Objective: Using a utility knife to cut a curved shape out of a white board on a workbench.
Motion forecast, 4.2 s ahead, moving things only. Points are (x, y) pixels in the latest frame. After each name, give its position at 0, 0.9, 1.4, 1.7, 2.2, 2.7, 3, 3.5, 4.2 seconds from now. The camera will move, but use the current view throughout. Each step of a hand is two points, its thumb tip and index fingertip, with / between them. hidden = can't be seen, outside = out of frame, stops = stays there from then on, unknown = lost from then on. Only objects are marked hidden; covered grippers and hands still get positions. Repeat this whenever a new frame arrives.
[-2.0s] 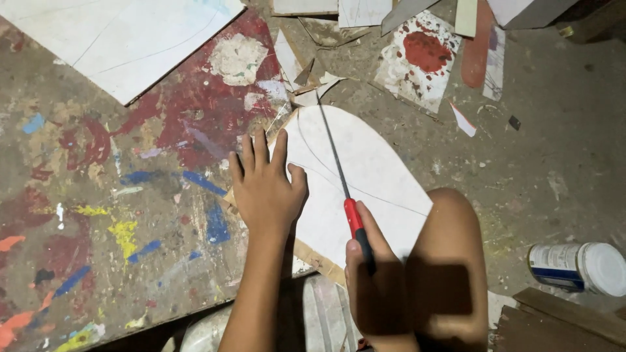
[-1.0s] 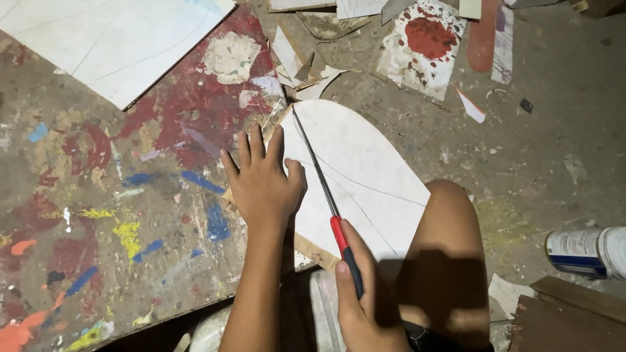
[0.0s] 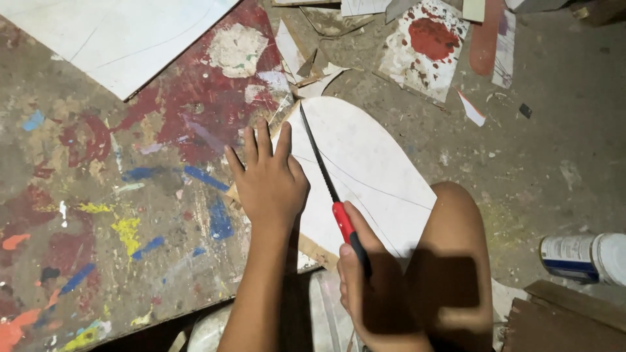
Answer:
hand saw with red and black handle: (341, 214) (315, 204) (333, 197) (326, 191) (327, 177) (324, 171) (315, 141) (313, 130) (366, 135)
white board with rounded end and pencil curves: (342, 188) (345, 189) (346, 188) (347, 186) (350, 185) (352, 184) (359, 185) (362, 188) (337, 189)
right hand: (347, 245)/(341, 205) (319, 232)/(319, 193) (335, 221)/(332, 183) (325, 211)/(331, 178) (328, 202)/(330, 170) (324, 194)/(326, 165) (312, 158)/(315, 133) (310, 141)/(314, 122) (371, 158)/(370, 130)

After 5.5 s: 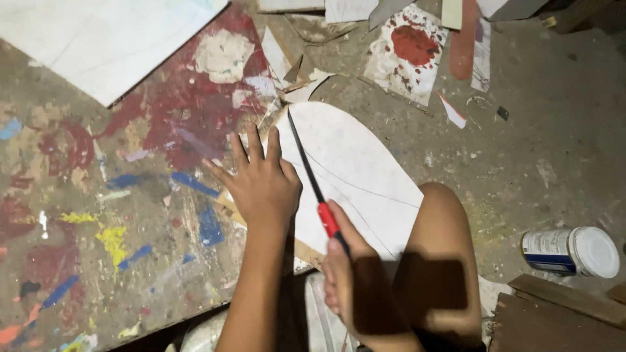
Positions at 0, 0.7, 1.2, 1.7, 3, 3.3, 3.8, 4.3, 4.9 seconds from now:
hand saw with red and black handle: (327, 216) (329, 205) (317, 183) (302, 121) (360, 231) (353, 230) (340, 231) (332, 209) (329, 200)
white board with rounded end and pencil curves: (333, 190) (333, 188) (335, 188) (354, 187) (335, 193) (332, 193) (330, 192) stops
left hand: (284, 162)/(273, 128) (284, 164)/(273, 127) (282, 164)/(278, 131) (282, 165)/(278, 132) (280, 157)/(263, 133) (278, 158)/(262, 134) (278, 159)/(262, 137) (280, 157)/(263, 133) (276, 140)/(267, 136)
right hand: (329, 237)/(328, 202) (331, 224)/(332, 191) (321, 203)/(323, 175) (301, 122)/(303, 114) (373, 276)/(355, 254) (365, 266)/(352, 267) (350, 257)/(336, 212) (343, 233)/(337, 193) (334, 219)/(332, 186)

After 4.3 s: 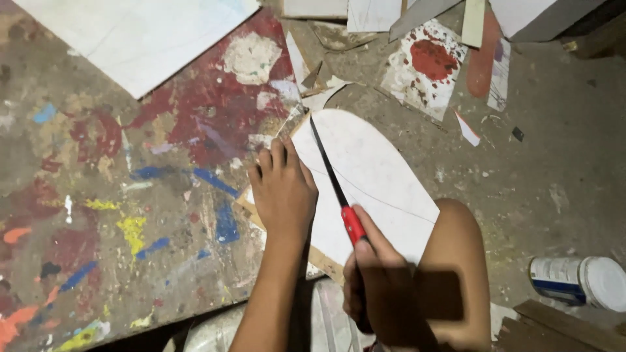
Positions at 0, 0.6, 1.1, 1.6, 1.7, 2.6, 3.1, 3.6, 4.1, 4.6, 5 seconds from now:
hand saw with red and black handle: (350, 219) (347, 209) (337, 200) (334, 187) (338, 187) (466, 127) (442, 181) (493, 210) (373, 236) (353, 251) (354, 243)
white board with rounded end and pencil curves: (347, 197) (349, 197) (349, 194) (351, 196) (354, 195) (346, 206) (352, 205) (355, 217) (357, 209) stops
left hand: (300, 162)/(285, 138) (297, 146)/(289, 142) (304, 139)/(302, 119) (305, 138)/(300, 119) (305, 137)/(299, 120) (326, 166)/(317, 134) (337, 185)/(316, 148) (341, 184)/(323, 148) (325, 174)/(314, 143) (317, 173)/(309, 143) (317, 173)/(308, 142)
right hand: (360, 244)/(355, 204) (351, 230)/(350, 196) (340, 217)/(342, 187) (339, 200)/(339, 173) (342, 202)/(340, 172) (460, 162)/(475, 115) (446, 190)/(443, 188) (481, 232)/(471, 221) (387, 265)/(377, 230) (362, 286)/(358, 235) (364, 262)/(354, 227)

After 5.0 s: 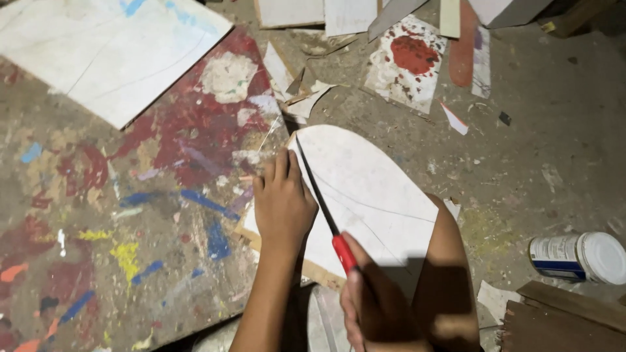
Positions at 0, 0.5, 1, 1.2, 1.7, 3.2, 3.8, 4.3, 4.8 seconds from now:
hand saw with red and black handle: (341, 246) (346, 230) (341, 219) (327, 201) (331, 214) (329, 202) (327, 195) (340, 215) (352, 239)
right hand: (351, 265)/(341, 230) (359, 252)/(347, 217) (349, 238)/(341, 207) (335, 213)/(329, 188) (339, 221)/(335, 195) (338, 216)/(330, 193) (330, 207)/(325, 183) (348, 238)/(335, 226) (362, 268)/(354, 243)

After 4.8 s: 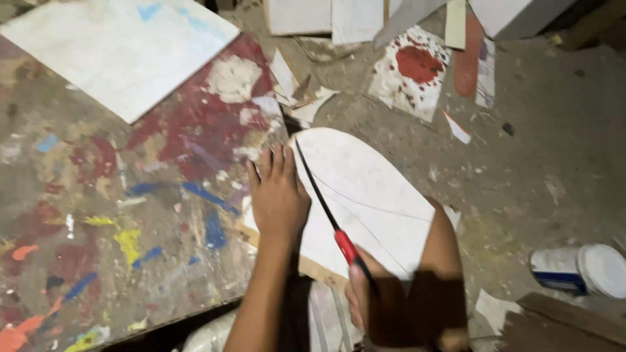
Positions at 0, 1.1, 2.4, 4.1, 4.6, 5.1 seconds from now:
hand saw with red and black handle: (343, 242) (332, 213) (410, 149) hidden (344, 243) (358, 228)
left hand: (296, 182)/(289, 151) (296, 178)/(291, 152) (285, 182)/(271, 152) (293, 176)/(281, 149) stops
right hand: (351, 269)/(345, 246) (339, 228)/(328, 216) (402, 174)/(400, 156) unknown

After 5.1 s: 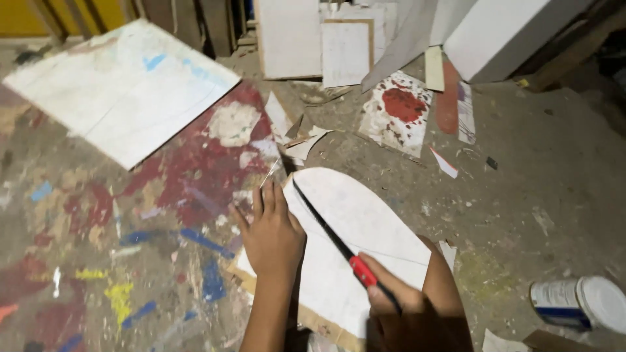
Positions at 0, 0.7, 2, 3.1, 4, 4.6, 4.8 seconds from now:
hand saw with red and black handle: (360, 268) (346, 256) (309, 204) (302, 202) (309, 204) (312, 195) (355, 166)
white board with rounded end and pencil curves: (335, 254) (339, 259) (348, 253) (352, 251) (344, 254) (342, 247) (334, 246)
left hand: (288, 212)/(276, 183) (293, 214)/(288, 183) (290, 211)/(291, 186) (286, 213)/(275, 183) (284, 211)/(276, 186) (291, 196)/(281, 174) (290, 197)/(281, 175)
right hand: (382, 287)/(349, 262) (353, 271)/(347, 241) (310, 212)/(310, 199) (300, 216)/(305, 191) (319, 205)/(324, 212) (311, 210)/(310, 193) (349, 178)/(361, 159)

